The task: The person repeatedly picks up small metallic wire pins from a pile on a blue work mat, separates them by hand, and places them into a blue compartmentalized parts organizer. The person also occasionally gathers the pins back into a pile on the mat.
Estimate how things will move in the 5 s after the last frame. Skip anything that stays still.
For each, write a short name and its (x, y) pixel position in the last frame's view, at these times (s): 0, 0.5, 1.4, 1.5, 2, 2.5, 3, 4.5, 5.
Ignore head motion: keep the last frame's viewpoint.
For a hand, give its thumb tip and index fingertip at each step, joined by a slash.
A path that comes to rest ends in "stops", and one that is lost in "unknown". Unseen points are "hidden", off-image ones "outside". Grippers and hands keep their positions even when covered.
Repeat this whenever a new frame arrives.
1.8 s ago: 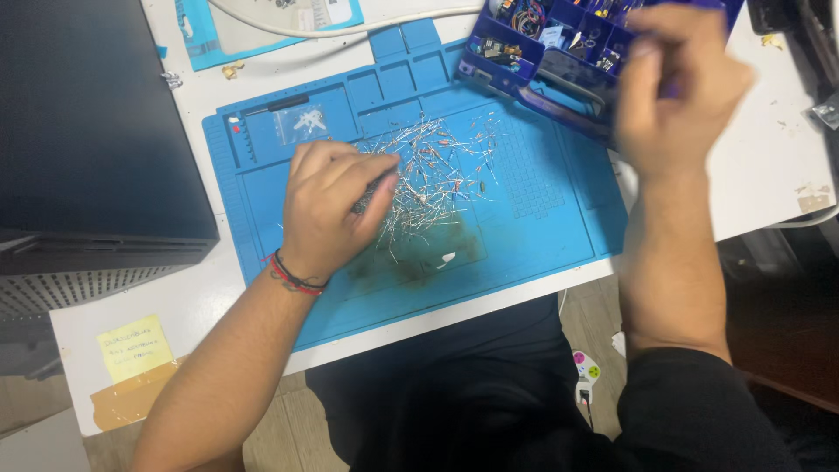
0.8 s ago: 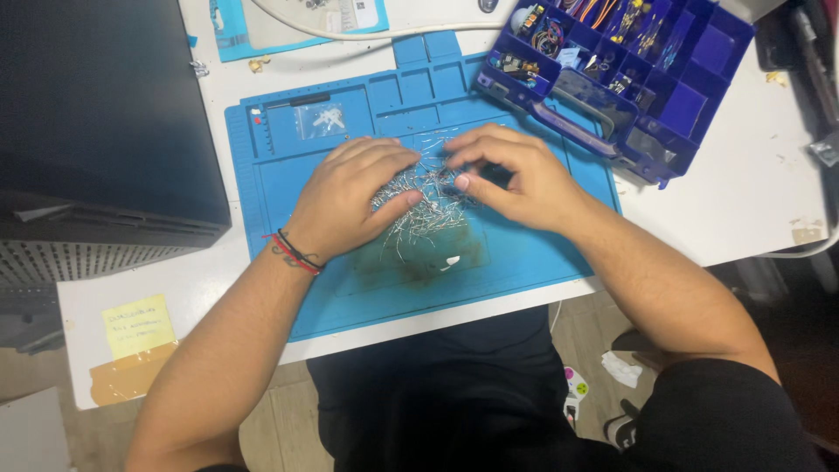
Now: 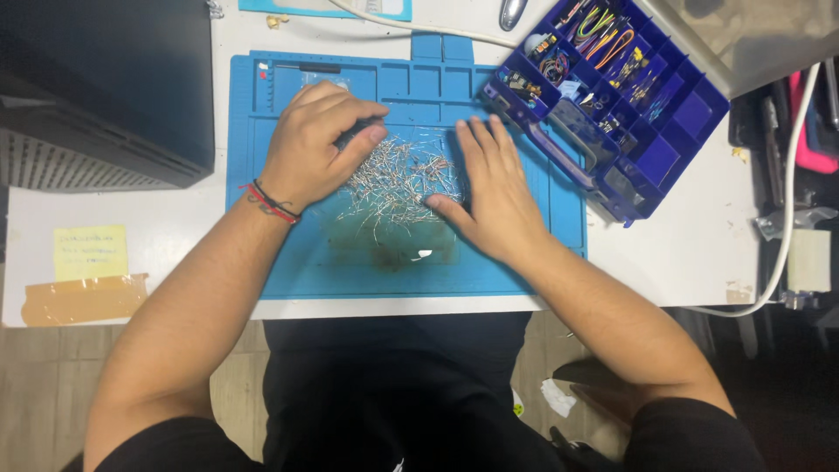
pile of metallic wire pins: (397, 184) (402, 179) (393, 180) (378, 190) (373, 175) (384, 184) (391, 188) stops
left hand: (383, 136)/(384, 123) (391, 152)/(391, 144) (394, 146)/(396, 140) (395, 142)/(402, 137) (357, 167)/(349, 157) (371, 179)/(356, 177) (383, 164)/(391, 161) (391, 170)/(391, 164) (386, 167)/(389, 171)
right hand: (429, 207)/(462, 132) (426, 224)/(435, 142) (410, 226)/(414, 155) (385, 222)/(386, 166) (387, 199)/(383, 171) (380, 197)/(383, 152) (387, 167)/(397, 161) (396, 152)/(392, 149) (395, 154)/(395, 158)

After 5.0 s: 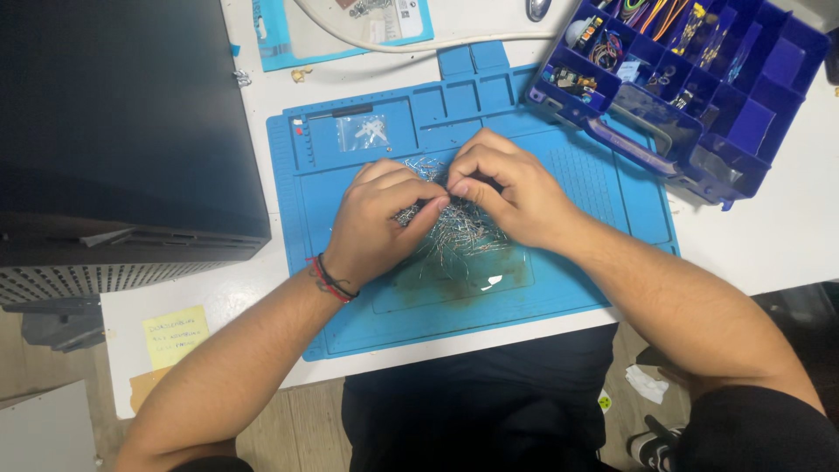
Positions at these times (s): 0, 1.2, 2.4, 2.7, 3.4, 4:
right hand: (451, 190)/(451, 194) (457, 186)/(451, 190) (453, 191)/(448, 193) (451, 193)/(451, 197) (453, 194)/(443, 178) (443, 222)/(439, 164)

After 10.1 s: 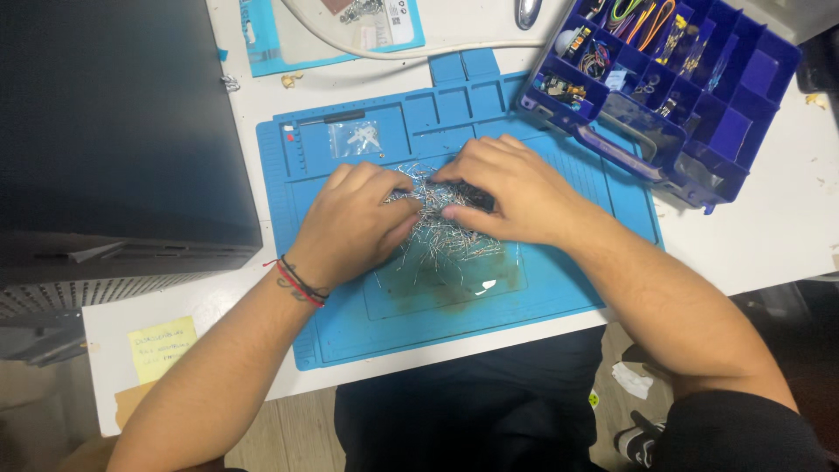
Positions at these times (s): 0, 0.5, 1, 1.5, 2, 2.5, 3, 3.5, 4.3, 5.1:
small metallic wire pin: hidden (441, 207) (473, 165) (465, 169) (462, 176) (462, 181) (449, 171) (462, 179) (479, 167) (462, 179)
left hand: (413, 223)/(416, 211) (433, 217)/(437, 212) (468, 182)/(473, 167) (463, 189)/(463, 174) (461, 188)/(458, 181) (460, 189)/(458, 187) (444, 178)/(447, 177) (460, 189)/(460, 184) stops
right hand: (440, 218)/(438, 187) (445, 212)/(446, 209) (478, 170)/(475, 169) (469, 170)/(469, 170) (469, 177)/(469, 176) (468, 178)/(466, 178) (506, 158)/(501, 153) (467, 180)/(468, 180) (487, 169)/(487, 170) (471, 176)/(468, 179)

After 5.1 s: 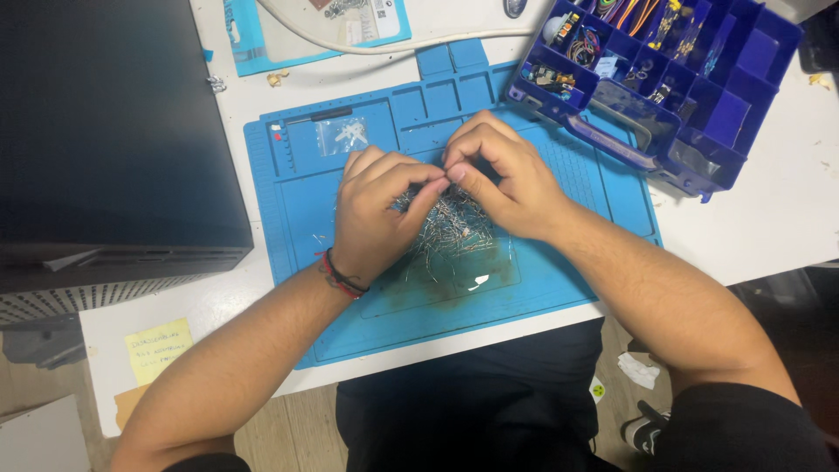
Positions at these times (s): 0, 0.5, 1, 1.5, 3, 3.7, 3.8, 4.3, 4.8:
pile of metallic wire pins: (448, 219) (448, 219) (448, 219) (448, 219) (448, 219) (429, 217) (434, 217) (447, 210) (453, 216)
left hand: (446, 185)/(443, 185) (448, 186)/(443, 194) (449, 189)/(446, 192) (373, 182)/(385, 131) (352, 240)/(353, 243) (391, 245)/(405, 197) (399, 251)/(413, 205) (388, 270)/(395, 238) (367, 300)/(353, 301)
right hand: (453, 170)/(452, 173) (702, 7)/(728, 54) outside/(786, 48) (448, 248)/(421, 170) (461, 196)/(466, 190) (454, 252)/(429, 200) (457, 243)/(434, 196) (460, 204)/(451, 163) (479, 163)/(474, 156)

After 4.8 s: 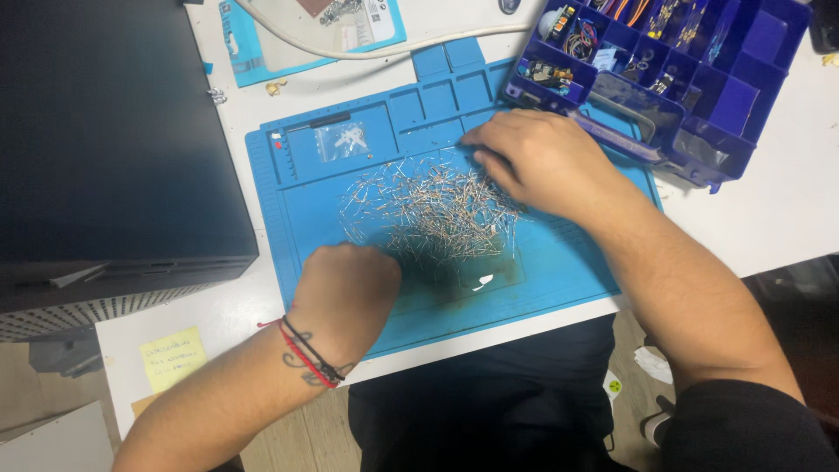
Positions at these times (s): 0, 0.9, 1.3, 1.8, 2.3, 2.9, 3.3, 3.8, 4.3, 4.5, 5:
left hand: (371, 303)/(358, 305) (411, 224)/(392, 218) (439, 177)/(436, 152) (434, 173)/(436, 174) (439, 183)/(434, 189) (443, 187)/(440, 192) (397, 188)/(423, 172) (428, 191)/(448, 183) (459, 203)/(461, 196) stops
right hand: (476, 163)/(472, 156) (465, 165)/(475, 158) (458, 163)/(460, 159) (448, 172)/(453, 169) (753, 34)/(754, 47) outside (474, 195)/(470, 164) (470, 190)/(477, 190) (470, 186)/(470, 191) (465, 193)/(464, 194) (463, 196)/(467, 193)

